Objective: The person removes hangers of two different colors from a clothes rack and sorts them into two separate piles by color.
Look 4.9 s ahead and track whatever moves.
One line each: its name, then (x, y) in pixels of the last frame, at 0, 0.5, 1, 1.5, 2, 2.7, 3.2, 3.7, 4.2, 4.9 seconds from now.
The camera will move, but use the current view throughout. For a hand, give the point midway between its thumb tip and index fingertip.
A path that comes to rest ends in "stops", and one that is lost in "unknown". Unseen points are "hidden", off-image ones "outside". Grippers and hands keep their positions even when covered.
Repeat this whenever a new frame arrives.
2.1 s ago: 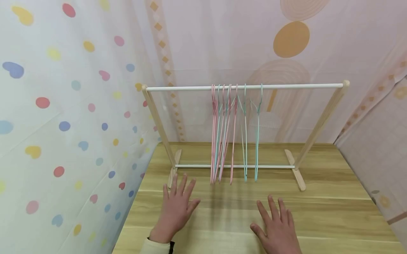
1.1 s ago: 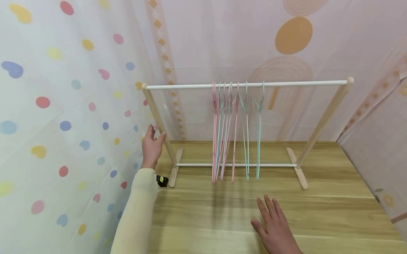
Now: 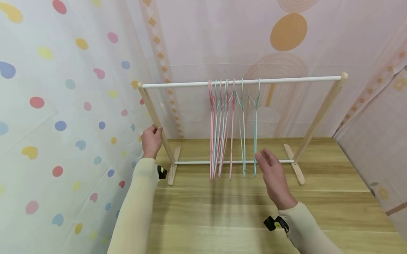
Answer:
mint green wire hanger: (256, 126) (259, 124) (274, 118) (299, 125) (315, 149) (284, 184) (275, 207) (274, 213) stops
right hand: (251, 151) (250, 147) (272, 148) (303, 165) (330, 192) (314, 207) (305, 216) (303, 221) (306, 222) (306, 209)

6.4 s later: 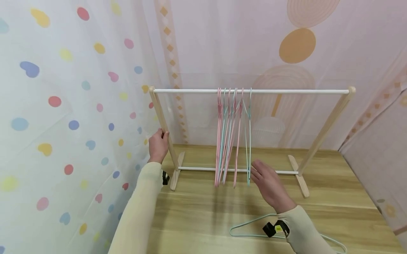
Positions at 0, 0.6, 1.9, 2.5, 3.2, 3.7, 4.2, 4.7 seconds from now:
mint green wire hanger: (249, 135) (249, 135) (284, 133) (303, 157) (288, 199) (281, 221) stops
right hand: (246, 161) (239, 155) (288, 165) (316, 189) (317, 215) (311, 225) stops

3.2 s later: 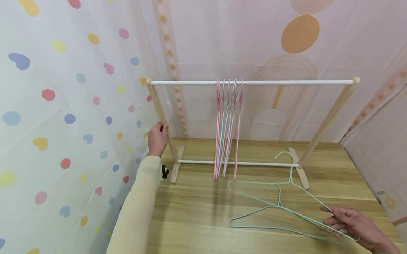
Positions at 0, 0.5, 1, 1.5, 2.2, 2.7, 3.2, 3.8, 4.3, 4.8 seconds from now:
mint green wire hanger: (288, 193) (281, 214) stops
right hand: (316, 208) (310, 218) (309, 219) (310, 216) (312, 207) (311, 184) (294, 174) (254, 160) (233, 154) (226, 151)

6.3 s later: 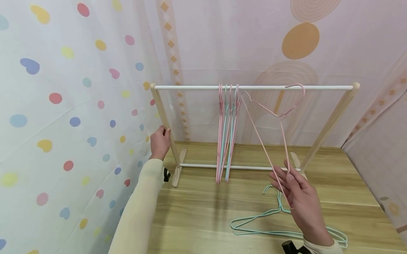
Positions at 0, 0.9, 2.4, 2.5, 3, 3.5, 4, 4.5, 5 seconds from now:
pink wire hanger: (273, 128) (260, 181) (185, 210) (184, 209) (183, 212) stops
right hand: (275, 167) (271, 204) (200, 214) (199, 214) (199, 214) (206, 205) (224, 181) (231, 165) (225, 158)

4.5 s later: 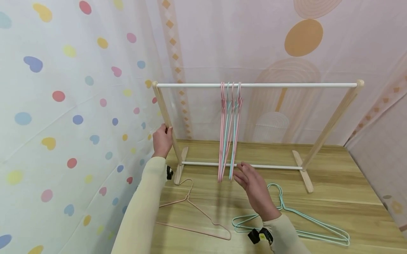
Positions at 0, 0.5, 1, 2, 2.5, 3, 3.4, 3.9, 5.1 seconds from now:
pink wire hanger: (237, 128) (237, 128) (238, 128) (252, 124) (266, 121) (280, 124) (286, 135) (276, 158) (221, 191)
right hand: (233, 164) (227, 156) (224, 155) (249, 153) (264, 152) (280, 161) (290, 173) (283, 187) (230, 207)

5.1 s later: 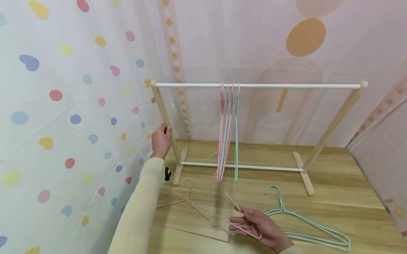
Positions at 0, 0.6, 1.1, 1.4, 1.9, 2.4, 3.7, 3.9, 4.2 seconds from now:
pink wire hanger: (219, 193) (189, 202) (185, 206) (184, 208) stops
right hand: (229, 209) (206, 211) (198, 212) (197, 214) (200, 212) (204, 207) (237, 167) (237, 162) (235, 157)

